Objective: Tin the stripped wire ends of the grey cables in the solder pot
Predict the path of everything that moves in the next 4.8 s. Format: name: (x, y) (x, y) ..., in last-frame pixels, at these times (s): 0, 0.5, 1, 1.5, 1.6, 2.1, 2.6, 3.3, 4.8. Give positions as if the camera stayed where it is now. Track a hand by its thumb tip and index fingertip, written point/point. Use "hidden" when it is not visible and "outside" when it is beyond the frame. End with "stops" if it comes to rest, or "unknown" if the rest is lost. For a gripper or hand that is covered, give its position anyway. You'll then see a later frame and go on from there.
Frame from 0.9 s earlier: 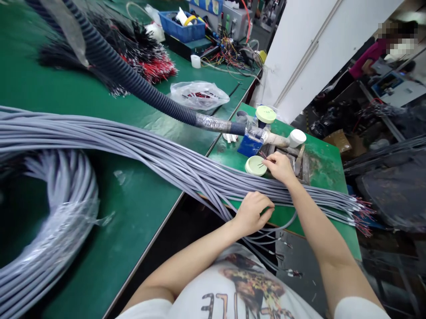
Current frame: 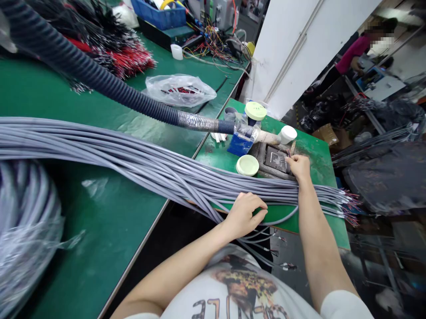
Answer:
grey cable with stripped wire ends: (283, 220) (281, 220) (284, 221) (295, 238) (285, 248) (280, 255) (291, 246) (288, 244) (287, 248)
left hand: (266, 212)/(267, 213) (266, 211)/(268, 212) (266, 210)/(267, 211) (281, 208)/(280, 197) (285, 206)/(283, 196) (282, 199)/(284, 209) (284, 208)/(285, 210) (281, 207)/(282, 209) (275, 202)/(277, 203)
right hand: (287, 158)/(289, 164) (284, 159)/(287, 164) (287, 158)/(290, 165) (293, 192)/(295, 202) (291, 197)/(292, 208) (278, 222)/(272, 220) (289, 213)/(287, 209) (292, 207)/(292, 202) (292, 208)/(290, 202)

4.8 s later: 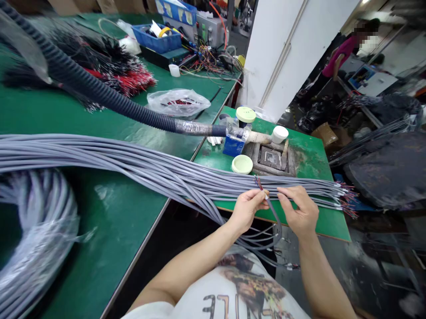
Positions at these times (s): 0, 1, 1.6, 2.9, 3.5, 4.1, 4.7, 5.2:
grey cable with stripped wire ends: (279, 234) (303, 228) (281, 209) (282, 198) (278, 196) (295, 256) (289, 265) (289, 268)
left hand: (265, 193)/(269, 194) (233, 190)/(236, 186) (221, 184)/(224, 180) (222, 186)/(225, 182) (223, 185)/(226, 182) (258, 197)/(267, 205) (276, 207)/(281, 217) (277, 210)/(281, 220)
right hand: (281, 197)/(277, 191) (283, 161)/(278, 160) (253, 148)/(252, 149) (282, 144)/(285, 147) (276, 145)/(280, 149) (282, 212)/(275, 204) (283, 237)/(280, 232) (282, 239)/(279, 234)

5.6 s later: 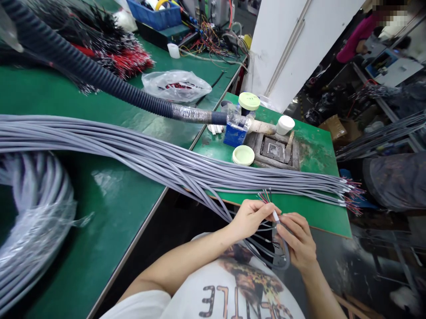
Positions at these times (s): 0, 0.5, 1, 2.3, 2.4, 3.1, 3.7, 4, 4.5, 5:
grey cable with stripped wire ends: (286, 264) (284, 264) (281, 257) (280, 253) (280, 253) (282, 250) (290, 217) (287, 211) (286, 209) (302, 256)
left hand: (277, 204)/(280, 215) (277, 207)/(280, 221) (284, 213)/(281, 224) (279, 208)/(275, 210) (278, 207)/(275, 209) (279, 204)/(275, 206) (268, 195)/(268, 198) (264, 196)/(266, 198) (265, 197)/(266, 198) (271, 207)/(276, 201)
right hand: (280, 235)/(277, 230) (278, 237)/(275, 232) (277, 226)/(280, 238) (282, 207)/(281, 209) (282, 206)/(281, 208) (281, 202)/(281, 204) (290, 159)/(290, 163) (282, 152)/(284, 155) (281, 151)/(283, 153) (349, 251)/(355, 255)

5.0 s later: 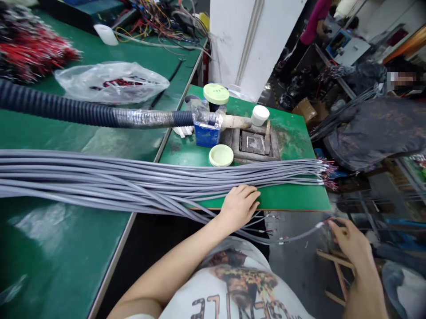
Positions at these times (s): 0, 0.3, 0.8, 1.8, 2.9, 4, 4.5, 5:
grey cable with stripped wire ends: (293, 238) (263, 243) hidden hidden hidden hidden hidden hidden
grey cable with stripped wire ends: hidden hidden (297, 195) (280, 261) (283, 265) (271, 251) (276, 228) (271, 206)
left hand: (257, 204)/(262, 196) (267, 202)/(266, 193) (279, 195)/(278, 183) (268, 197)/(267, 194) (267, 203)/(267, 205) (261, 195)/(256, 197) (241, 190)/(238, 177) (232, 190)/(234, 182)
right hand: (330, 223)/(335, 225) (280, 232)/(272, 225) (341, 193)/(331, 189) (273, 216)/(267, 216) (269, 210)/(257, 210) (264, 194)/(262, 195) (250, 170)/(252, 175) (228, 149)/(232, 152)

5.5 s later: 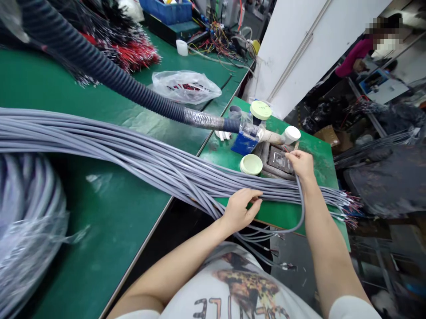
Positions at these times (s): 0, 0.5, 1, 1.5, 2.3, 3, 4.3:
grey cable with stripped wire ends: (299, 225) (296, 224) (296, 223) (303, 227) (293, 226) (301, 218) (297, 271)
left hand: (259, 202)/(262, 196) (259, 201)/(262, 196) (259, 201)/(263, 196) (259, 201)/(263, 196) (260, 200)/(264, 197) (259, 201)/(264, 197) (278, 199)/(277, 198)
right hand: (285, 154)/(287, 158) (288, 157)/(290, 163) (287, 158)/(289, 164) (292, 157)/(293, 161) (262, 158)/(265, 162) (289, 157)/(290, 161) (286, 208)/(281, 199)

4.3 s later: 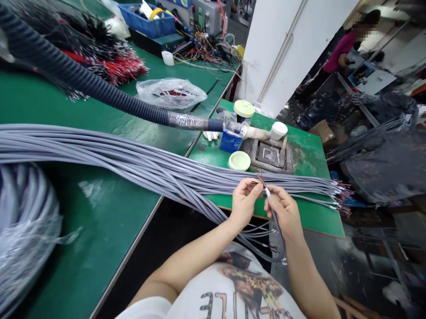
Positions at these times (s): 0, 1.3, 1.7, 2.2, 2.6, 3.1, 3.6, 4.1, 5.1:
grey cable with stripped wire ends: (281, 253) (272, 260) (282, 268) (297, 211) (287, 205) (300, 201) (291, 193) (288, 193) (288, 270)
left hand: (261, 188)/(261, 188) (261, 208)/(263, 208) (255, 194)/(260, 192) (221, 186)/(224, 181) (224, 188)/(226, 183) (223, 187)/(226, 183) (224, 188)/(227, 184) (224, 188)/(228, 184) (266, 205)/(269, 210)
right hand: (270, 197)/(266, 190) (270, 198)/(268, 198) (261, 211)/(258, 203) (260, 152)/(256, 149) (250, 148)/(248, 148) (270, 141)/(268, 141) (284, 143)/(282, 143) (281, 143)/(279, 144) (274, 238)/(274, 234)

